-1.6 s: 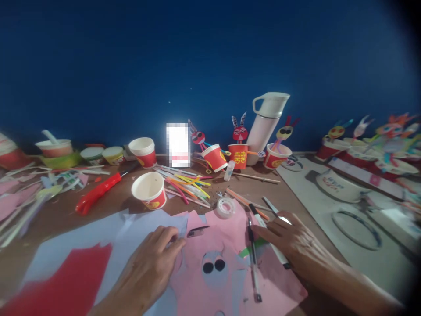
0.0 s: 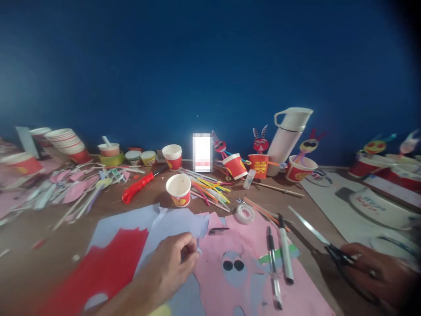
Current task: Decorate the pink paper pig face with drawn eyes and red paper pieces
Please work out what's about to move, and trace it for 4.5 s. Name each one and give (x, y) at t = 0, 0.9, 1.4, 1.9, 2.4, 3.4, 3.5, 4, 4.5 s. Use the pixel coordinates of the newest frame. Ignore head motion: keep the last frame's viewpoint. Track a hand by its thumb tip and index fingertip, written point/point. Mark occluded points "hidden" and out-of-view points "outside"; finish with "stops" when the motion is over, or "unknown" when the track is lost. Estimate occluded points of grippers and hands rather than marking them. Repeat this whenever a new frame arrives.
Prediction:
black-handled scissors: hidden hidden hidden (228, 283) (297, 188) (278, 186) (272, 189) (272, 188) (276, 188)
small pale blue paper piece: (199, 248) (189, 276) (191, 291) (192, 287) (253, 217) (251, 210) (250, 213) stops
left hand: (194, 253)/(191, 260) (185, 287)/(196, 260) (188, 293)/(199, 263) (193, 290)/(201, 267) (261, 217)/(245, 200) (250, 200)/(244, 203) (253, 206)/(245, 212) (247, 208)/(240, 216) (247, 209)/(239, 219)

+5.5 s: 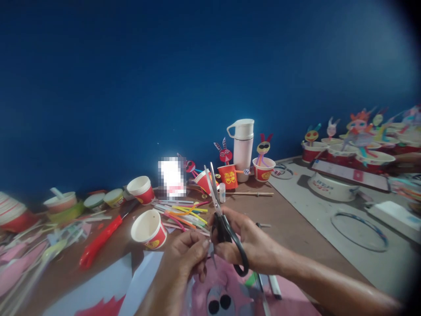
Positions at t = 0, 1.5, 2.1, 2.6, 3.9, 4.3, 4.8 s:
black-handled scissors: (221, 218) (222, 215) (205, 253) (200, 255) (204, 257) (210, 250) (222, 221)
small pale blue paper piece: (211, 248) (198, 234) (182, 225) (185, 230) (186, 230) (186, 229) (213, 260)
left hand: (211, 238)/(206, 250) (198, 232)/(195, 242) (181, 229)/(181, 237) (187, 230)/(187, 235) (187, 231)/(188, 239) (186, 228)/(189, 235) (220, 257)/(213, 265)
right hand: (222, 256)/(211, 230) (219, 236)/(211, 218) (203, 314)/(194, 259) (200, 300)/(191, 255) (202, 285)/(198, 264) (206, 275)/(207, 262) (212, 262)/(213, 233)

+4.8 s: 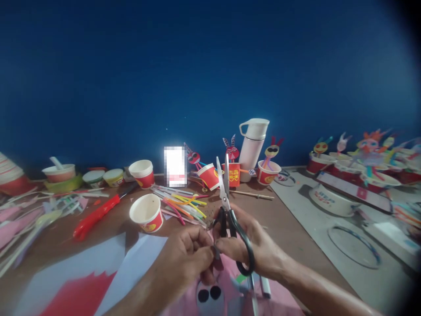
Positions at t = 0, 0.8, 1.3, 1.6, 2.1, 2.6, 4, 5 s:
black-handled scissors: (228, 213) (235, 217) (235, 216) (237, 211) (233, 216) (228, 217) (215, 244) (213, 243)
small pale blue paper piece: (215, 250) (214, 240) (214, 237) (211, 237) (213, 238) (210, 235) (189, 222) (189, 221)
left hand: (222, 248)/(212, 255) (222, 244)/(213, 251) (214, 236)/(215, 247) (211, 240)/(209, 246) (213, 242)/(210, 248) (212, 237)/(209, 247) (188, 226)/(191, 231) (189, 225)/(186, 232)
right hand: (216, 251)/(217, 224) (217, 239)/(219, 220) (213, 243)/(220, 219) (217, 230)/(220, 220) (214, 244)/(219, 220) (212, 243)/(215, 226) (215, 276)/(210, 253) (209, 277)/(205, 253)

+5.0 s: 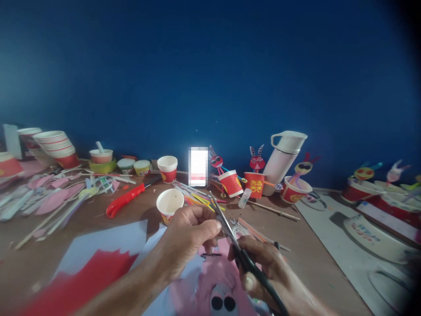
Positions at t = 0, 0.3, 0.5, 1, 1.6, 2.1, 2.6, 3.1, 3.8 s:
black-handled scissors: (239, 250) (255, 227) (269, 229) (260, 234) (257, 233) (262, 232) (244, 239) (241, 245) (241, 246)
small pale blue paper piece: (220, 221) (227, 229) (237, 237) (238, 238) (240, 245) (238, 239) (218, 217) stops
left hand: (221, 225)/(217, 232) (229, 231)/(226, 239) (243, 241)/(238, 250) (244, 240)/(239, 250) (247, 248)/(241, 251) (243, 242)/(234, 248) (218, 219)/(218, 221) (220, 224)/(220, 226) (219, 224)/(221, 227)
right hand: (238, 283)/(228, 258) (249, 253)/(241, 232) (253, 247)/(253, 226) (252, 244)/(250, 230) (249, 249)/(249, 231) (244, 251)/(245, 232) (250, 269)/(235, 238) (247, 278)/(233, 239) (242, 278)/(231, 246)

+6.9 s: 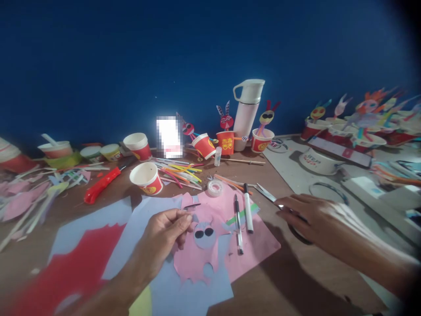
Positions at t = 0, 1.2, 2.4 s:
small pale blue paper piece: (195, 219) (201, 226) hidden
left hand: (192, 216)/(191, 228) (200, 224)/(204, 241) unknown
right hand: (282, 212)/(276, 209) (212, 220)/(209, 227) (251, 207)/(244, 212)

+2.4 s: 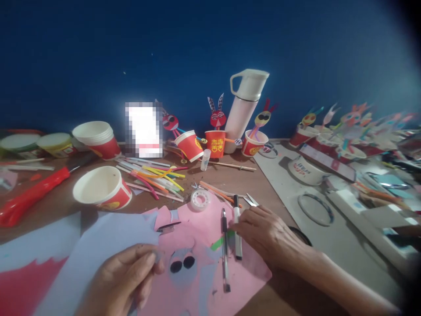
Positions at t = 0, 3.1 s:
right hand: (242, 228)/(233, 233) (222, 179)/(219, 175)

